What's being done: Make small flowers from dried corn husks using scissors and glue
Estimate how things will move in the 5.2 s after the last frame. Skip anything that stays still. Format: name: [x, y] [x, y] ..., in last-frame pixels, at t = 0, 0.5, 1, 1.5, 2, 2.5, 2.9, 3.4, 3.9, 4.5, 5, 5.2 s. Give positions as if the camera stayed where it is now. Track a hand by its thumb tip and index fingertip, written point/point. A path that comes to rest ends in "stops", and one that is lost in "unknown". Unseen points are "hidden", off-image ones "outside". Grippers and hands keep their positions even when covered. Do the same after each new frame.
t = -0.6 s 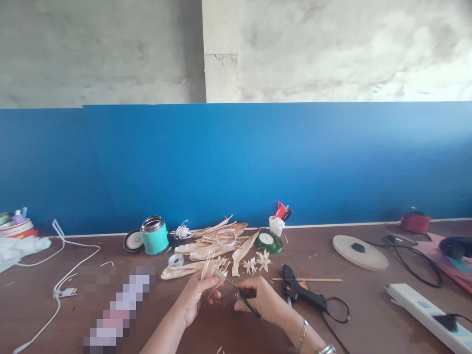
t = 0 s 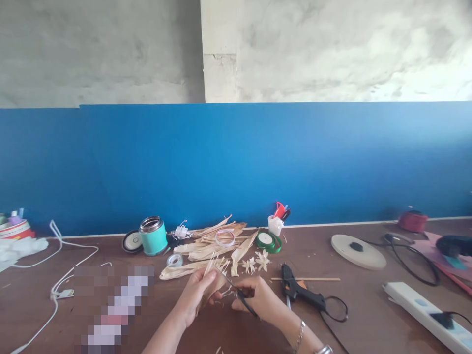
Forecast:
black-handled scissors: [239, 294] [240, 296] [240, 296] [239, 295] [237, 293] [240, 281] [248, 275] [247, 279] [242, 285] [245, 279] [232, 293] [232, 292]
tapered corn husk piece: [211, 279] [210, 282] [211, 283] [211, 287] [213, 291] [222, 277] [233, 274] [230, 279] [227, 284] [221, 271] [208, 266] [209, 266]
left hand: [219, 270]/[217, 276] [219, 271]/[217, 278] [216, 269]/[217, 273] [219, 271]/[217, 282] [223, 276]/[220, 289] [221, 280]/[224, 285] [215, 274]/[210, 255] [229, 275]/[226, 286] [225, 276]/[229, 282] [232, 277]/[227, 289] [220, 268]/[222, 275] [220, 271]/[221, 275]
right hand: [234, 308]/[231, 303] [233, 310]/[233, 307] [235, 309]/[234, 305] [234, 308]/[234, 305] [236, 309]/[236, 308] [240, 271]/[233, 285] [235, 284]/[242, 274] [239, 282]/[241, 273] [238, 291]/[234, 275] [232, 284]/[237, 277] [223, 305]/[224, 298] [224, 302]/[224, 298]

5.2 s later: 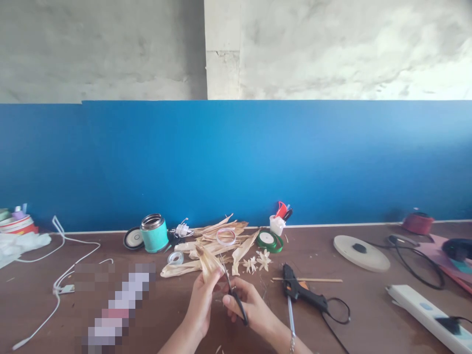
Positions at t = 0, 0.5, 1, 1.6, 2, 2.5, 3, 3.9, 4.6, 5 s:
right hand: [225, 301]/[225, 296] [223, 298]/[227, 297] [223, 300]/[228, 298] [223, 300]/[229, 298] [224, 299]/[229, 299] [224, 305]/[231, 304] stops

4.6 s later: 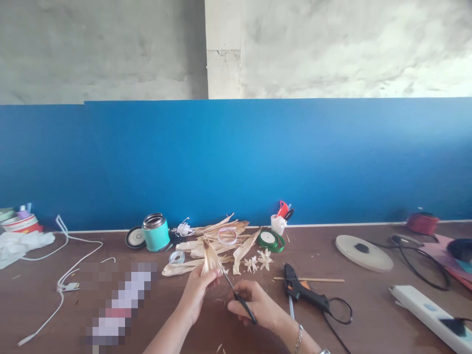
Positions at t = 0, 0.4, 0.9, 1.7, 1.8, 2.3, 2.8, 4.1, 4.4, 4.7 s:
tapered corn husk piece: [211, 260] [212, 260] [213, 260] [213, 260] [213, 260] [211, 263] [212, 264] [215, 271] stops
right hand: [227, 307]/[232, 303] [229, 308]/[233, 304] [230, 307]/[234, 302] [233, 303]/[233, 300] stops

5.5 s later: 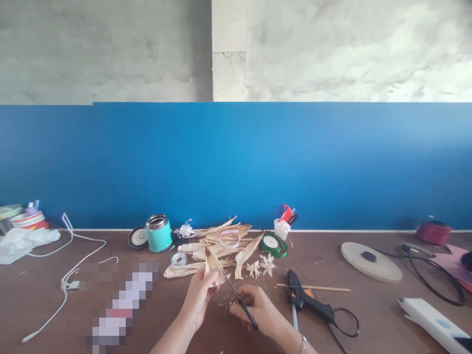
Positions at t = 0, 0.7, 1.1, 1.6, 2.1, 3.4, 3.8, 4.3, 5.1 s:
left hand: [221, 271]/[218, 271] [222, 272]/[219, 274] [225, 275]/[224, 276] [227, 280]/[227, 280] [227, 278]/[226, 278] [223, 275]/[220, 275] stops

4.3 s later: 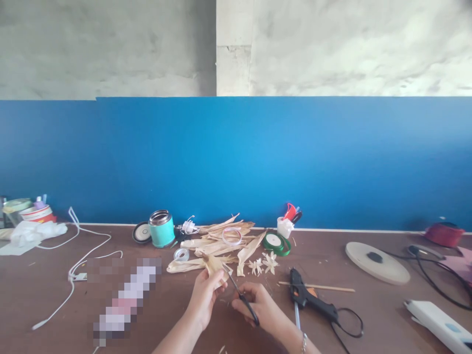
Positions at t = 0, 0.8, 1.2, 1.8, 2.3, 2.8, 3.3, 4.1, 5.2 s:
left hand: [225, 271]/[221, 271] [226, 272]/[222, 274] [228, 273]/[224, 276] [228, 275]/[224, 276] [227, 278]/[224, 278] [226, 278]/[223, 279] [227, 279]/[222, 281] [226, 275]/[224, 273] [229, 278]/[224, 273]

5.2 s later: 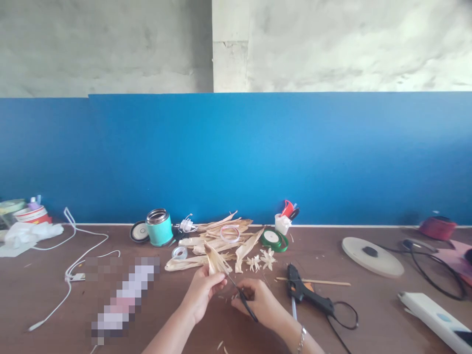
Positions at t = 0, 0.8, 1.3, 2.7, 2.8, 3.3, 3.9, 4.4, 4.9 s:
tapered corn husk piece: [215, 262] [215, 263] [215, 264] [220, 269] [220, 269] [220, 270] [220, 270] [209, 258] [212, 263]
left hand: [227, 275]/[222, 270] [222, 268]/[221, 265] [223, 269]/[219, 269] [227, 274]/[225, 272] [227, 274]/[225, 272] [229, 275]/[229, 274] [229, 275]/[228, 275] [217, 263]/[212, 264] [225, 270]/[220, 271]

